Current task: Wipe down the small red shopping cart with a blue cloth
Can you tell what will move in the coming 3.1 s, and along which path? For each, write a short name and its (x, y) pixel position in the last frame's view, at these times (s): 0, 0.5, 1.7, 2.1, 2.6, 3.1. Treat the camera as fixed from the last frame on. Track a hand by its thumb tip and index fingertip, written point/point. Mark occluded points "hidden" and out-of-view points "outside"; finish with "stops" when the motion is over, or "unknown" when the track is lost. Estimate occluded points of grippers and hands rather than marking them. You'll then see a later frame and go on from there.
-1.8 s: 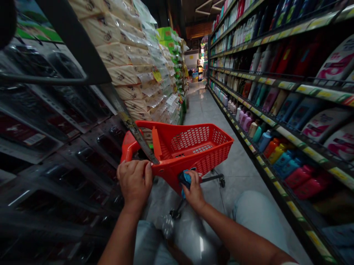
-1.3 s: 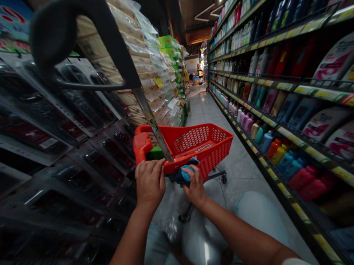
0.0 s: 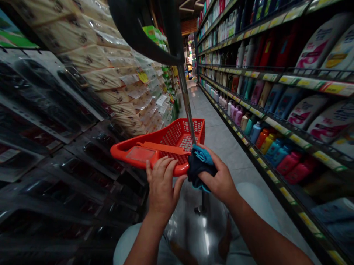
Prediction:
small red shopping cart: (171, 144) (167, 145) (182, 156) (180, 155) (190, 160) (188, 164)
blue cloth: (200, 166) (199, 171) (200, 165) (198, 171) (211, 178) (214, 173)
left hand: (181, 174)/(178, 161) (182, 178)/(182, 165) (166, 199)/(173, 195) (190, 165)/(187, 161) (191, 171)/(182, 177) (191, 174)/(180, 177)
right hand: (200, 171)/(196, 147) (200, 166)/(193, 151) (204, 159)/(203, 148) (200, 167)/(202, 155) (209, 179)/(214, 171) (214, 171)/(223, 163)

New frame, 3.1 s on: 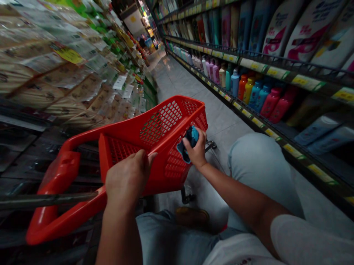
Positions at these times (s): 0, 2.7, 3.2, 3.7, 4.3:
blue cloth: (189, 143) (224, 132) (215, 135) (219, 132) (225, 127)
left hand: (154, 155)/(146, 161) (149, 167)/(147, 172) unknown
right hand: (187, 141)/(195, 129) (220, 131)/(226, 124) (210, 137)/(218, 131) unknown

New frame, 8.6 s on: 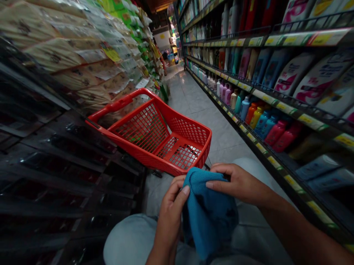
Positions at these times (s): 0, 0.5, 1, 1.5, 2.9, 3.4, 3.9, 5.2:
blue cloth: (209, 208) (211, 194) (207, 204) (177, 201) (183, 216) (159, 228) (169, 221) (185, 192)
left hand: (189, 186)/(192, 189) (196, 191)/(190, 179) (188, 196)/(191, 194) (142, 180)/(139, 178) (141, 203)/(139, 200) unknown
right hand: (204, 187)/(207, 187) (205, 191)/(197, 190) (209, 240)/(191, 170) (202, 235)/(210, 236) (210, 191)/(215, 203) (213, 210)/(203, 211) (210, 256)/(209, 240) (213, 181)/(212, 180)

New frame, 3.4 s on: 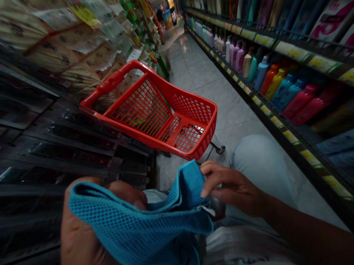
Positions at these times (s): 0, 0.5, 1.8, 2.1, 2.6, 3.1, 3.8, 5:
blue cloth: (149, 219) (162, 211) (182, 178) (189, 172) (198, 186) (201, 182) (197, 182) (202, 170)
right hand: (211, 199)/(200, 198) (206, 247)/(206, 228) (213, 167)/(213, 165) (225, 158)/(218, 147) (222, 167)/(208, 163) (233, 187)/(218, 161) (225, 160)/(227, 159) (210, 179)/(199, 161)

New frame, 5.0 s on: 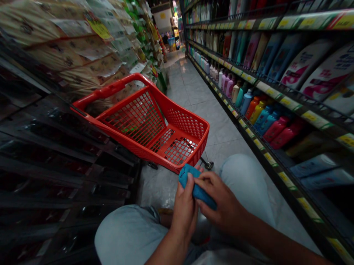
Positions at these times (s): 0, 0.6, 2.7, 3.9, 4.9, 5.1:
small red shopping cart: (153, 127) (160, 121) hidden (169, 127) (167, 127) (162, 126)
blue cloth: (194, 185) (200, 148) (200, 168) (195, 149) (190, 150) (198, 122)
left hand: (193, 173)/(195, 168) (189, 154)/(188, 152) unknown
right hand: (200, 196)/(191, 176) (206, 154)/(199, 140) (201, 166)/(201, 150) (197, 145)/(200, 136) (197, 143)/(201, 137) (201, 124)/(204, 114)

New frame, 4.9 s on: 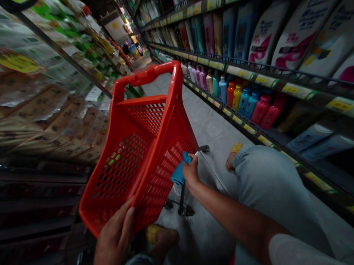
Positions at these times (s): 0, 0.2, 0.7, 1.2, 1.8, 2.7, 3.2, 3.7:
small red shopping cart: (141, 158) (136, 160) (136, 163) (132, 164) (106, 182) (77, 208) (92, 208) (104, 207)
blue cloth: (181, 169) (176, 140) (188, 133) (188, 140) (181, 103) (151, 76) (165, 81) (157, 144)
left hand: (133, 214)/(135, 201) (131, 218)/(133, 204) (115, 224)/(119, 213) (107, 196)/(114, 195) (143, 148)/(148, 149) (140, 228)/(151, 208) (147, 263)/(152, 221) (167, 228)/(163, 219)
right hand: (186, 159)/(188, 150) (180, 141)/(179, 130) (193, 138)/(193, 126) (192, 136)/(191, 126) (191, 105)/(177, 81) (162, 75)/(146, 79) (169, 75)/(159, 82) (153, 131)/(150, 140)

